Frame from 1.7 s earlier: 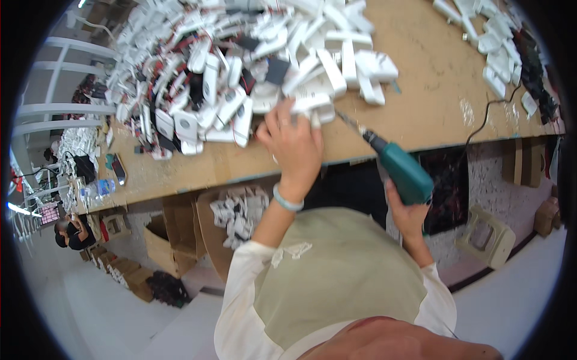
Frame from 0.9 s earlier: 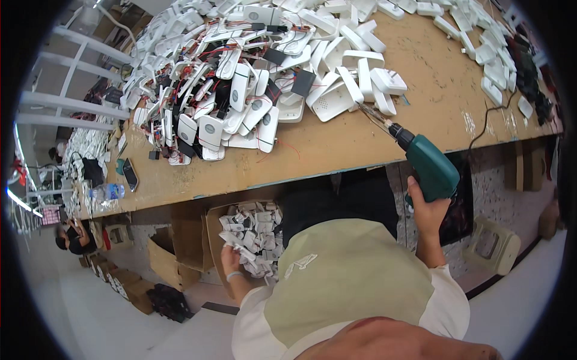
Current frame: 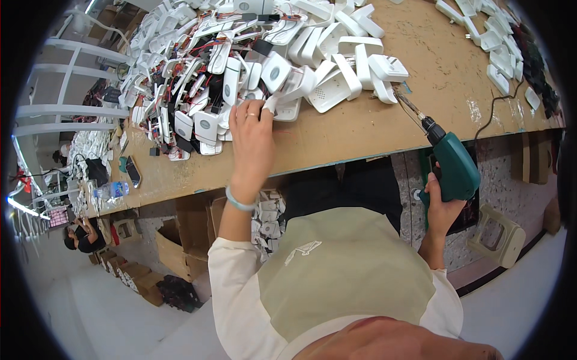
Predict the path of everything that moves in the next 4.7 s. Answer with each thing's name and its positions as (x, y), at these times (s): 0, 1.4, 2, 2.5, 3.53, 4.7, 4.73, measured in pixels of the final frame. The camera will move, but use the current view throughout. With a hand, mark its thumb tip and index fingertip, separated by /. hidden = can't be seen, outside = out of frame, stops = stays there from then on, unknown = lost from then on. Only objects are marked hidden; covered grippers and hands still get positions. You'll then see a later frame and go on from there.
green soldering gun: (453, 164) (457, 171) (416, 181) (397, 175) (393, 175) (411, 188) (412, 188)
white plastic back shell: (330, 92) (330, 92) (334, 120) stops
white front cover with wires: hidden (235, 91) (295, 162) (300, 169) stops
white front cover with blue logo and wires: (276, 72) (289, 83) stops
left hand: (269, 123)/(271, 106) (192, 85)/(191, 76) (337, 138)/(336, 128) (337, 134)/(330, 135) (337, 132)/(334, 124) stops
right hand: (431, 174)/(442, 161) (431, 178)/(446, 167) (403, 191)/(406, 185) (392, 187)/(397, 174) (389, 190)/(396, 177) (399, 198)/(405, 188) (399, 198)/(405, 188)

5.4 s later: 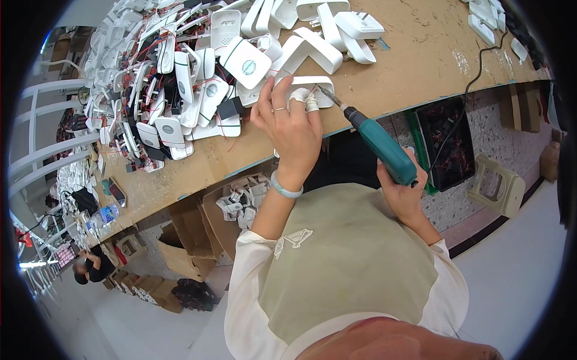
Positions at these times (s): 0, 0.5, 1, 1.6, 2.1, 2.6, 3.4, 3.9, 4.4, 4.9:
green soldering gun: (386, 149) (381, 143) (378, 143) (400, 151) (426, 154) (430, 140) (439, 136) stops
white plastic back shell: (306, 93) (307, 93) (307, 93) (306, 92) (307, 101) (238, 186) hidden hidden hidden hidden
white front cover with wires: (278, 151) (278, 151) (278, 151) (278, 151) (276, 155) (272, 187) hidden hidden hidden hidden
white plastic back shell: (250, 92) (250, 92) (250, 92) (250, 92) (250, 92) (250, 92) (258, 90) (245, 123) (304, 150) (311, 91)
left hand: (311, 102)/(303, 99) (308, 102)/(305, 97) (308, 103)/(304, 99) (309, 104)/(305, 99) (307, 117)/(301, 110) (240, 187)/(228, 175) (273, 113)/(269, 108) (266, 151)/(258, 148) (293, 185)/(289, 184) (314, 127)/(288, 102)
right hand: (380, 164)/(386, 149) (377, 159)/(384, 144) (378, 158)/(386, 144) (391, 163)/(398, 149) (403, 162)/(410, 152) (403, 154)/(415, 138) (413, 147)/(425, 136) (414, 142)/(425, 129) (413, 145)/(425, 131) (410, 146)/(424, 133)

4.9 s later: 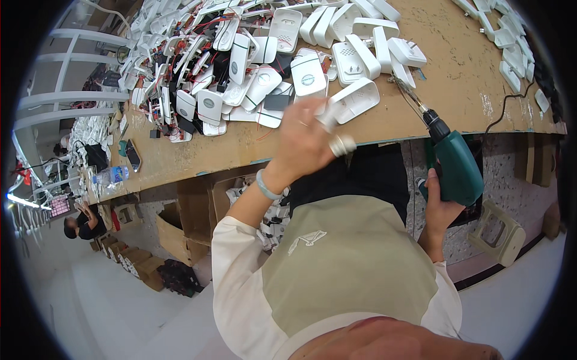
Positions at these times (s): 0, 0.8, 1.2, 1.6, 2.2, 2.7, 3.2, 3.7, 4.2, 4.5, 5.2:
green soldering gun: (456, 166) (447, 157) (446, 159) (448, 163) (422, 165) (406, 152) (403, 151) (401, 152) (407, 151) (404, 151) (410, 153)
white front cover with blue logo and wires: (308, 76) (272, 106) (275, 104) (284, 92) (307, 108) (307, 111) (308, 109) stops
left hand: (349, 134)/(332, 105) (258, 124)/(249, 105) (273, 100)/(245, 87) (275, 83)/(271, 77) (336, 129)/(333, 123) (337, 122)/(335, 124) stops
right hand: (429, 170)/(443, 161) (422, 165)/(435, 153) (421, 167)/(434, 157) (424, 169)/(438, 159) (409, 174)/(414, 167) (401, 165)/(405, 153) (400, 165)/(404, 151) (399, 168)/(405, 152) (404, 165)/(408, 150) (402, 164)/(406, 149) (405, 166)/(410, 151)

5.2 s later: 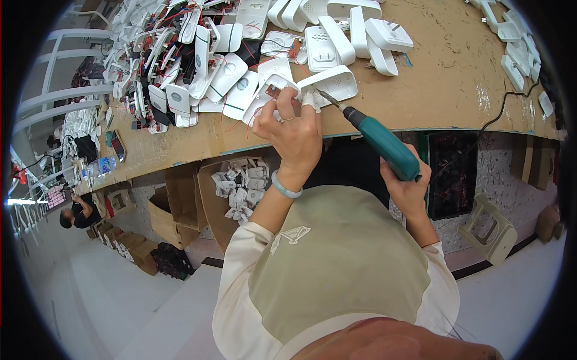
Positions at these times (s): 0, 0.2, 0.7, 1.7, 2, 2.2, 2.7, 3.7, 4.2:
green soldering gun: (389, 147) (403, 152) (405, 160) (419, 169) (418, 173) (418, 174) (404, 180) (380, 166) (406, 181)
white plastic back shell: (327, 86) (327, 86) (326, 85) (325, 93) (325, 93) (325, 93) (309, 100) (307, 105) (328, 92)
white front cover with blue logo and wires: (270, 98) (270, 98) (273, 93) (285, 75) (287, 75) (287, 75) (242, 97) (244, 96) (260, 102)
left hand: (309, 111)/(305, 115) (308, 110)/(305, 116) (310, 102)/(300, 94) (254, 72)/(241, 62) (257, 65)/(233, 59) (253, 62)/(227, 56) (271, 101)/(268, 86) (275, 119)/(276, 111) (298, 111)/(297, 112)
right hand: (383, 161)/(389, 145) (391, 164)/(396, 152) (391, 171)/(397, 162) (396, 176)/(404, 170) (396, 179)/(404, 173) (396, 180)/(404, 173) (387, 186)/(395, 177) (373, 179)/(380, 164) (385, 186)/(394, 174)

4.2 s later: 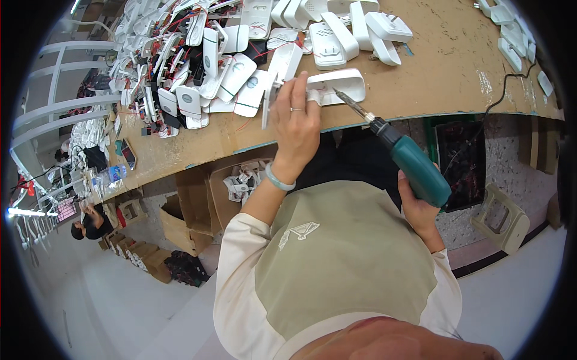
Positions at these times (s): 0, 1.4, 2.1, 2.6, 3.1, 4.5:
green soldering gun: (418, 167) (379, 137) (372, 135) (372, 135) (418, 159) (429, 134)
white plastic back shell: (335, 87) (322, 89) (322, 88) (321, 88) (319, 89) hidden
white front cover with blue logo and wires: (270, 99) (259, 93) (260, 92) (260, 92) (259, 91) hidden
left hand: (307, 106)/(307, 107) (300, 96)/(298, 98) (300, 93)/(299, 95) (300, 93)/(299, 94) (298, 93)/(298, 90) (248, 207)/(248, 203)
right hand: (398, 174)/(406, 161) (375, 151)/(380, 136) (370, 152)/(377, 137) (371, 153)/(379, 137) (398, 168)/(404, 158) (405, 142)/(424, 139)

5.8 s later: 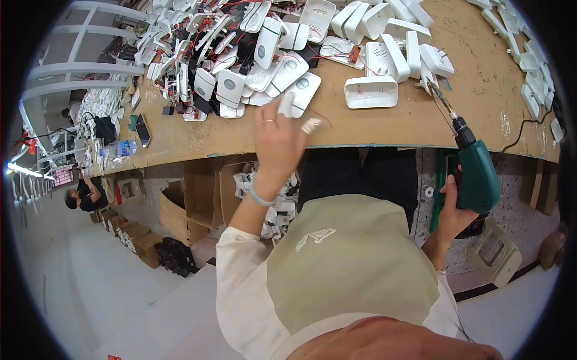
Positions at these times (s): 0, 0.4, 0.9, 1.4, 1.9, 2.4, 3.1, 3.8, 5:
green soldering gun: (477, 174) (471, 172) (466, 167) (460, 174) (421, 161) (408, 151) (409, 150) hidden (431, 167)
white front cover with grey button and wires: (300, 94) (297, 92) (300, 106) (308, 105) (309, 101) (306, 101) (306, 99) (305, 99) (320, 101)
left hand: (312, 119)/(296, 101) (291, 111)/(265, 95) (290, 137)/(290, 118) (304, 146)/(311, 136) (347, 110)/(349, 97) (341, 111)/(343, 97) (343, 107)/(343, 95) (344, 104)/(343, 95) (341, 130)/(351, 116)
right hand: (452, 175)/(465, 165) (445, 176)/(460, 165) (438, 173)/(453, 165) (436, 179)/(449, 171) (411, 172)/(417, 164) (404, 165)/(412, 151) (405, 165)/(412, 151) unknown

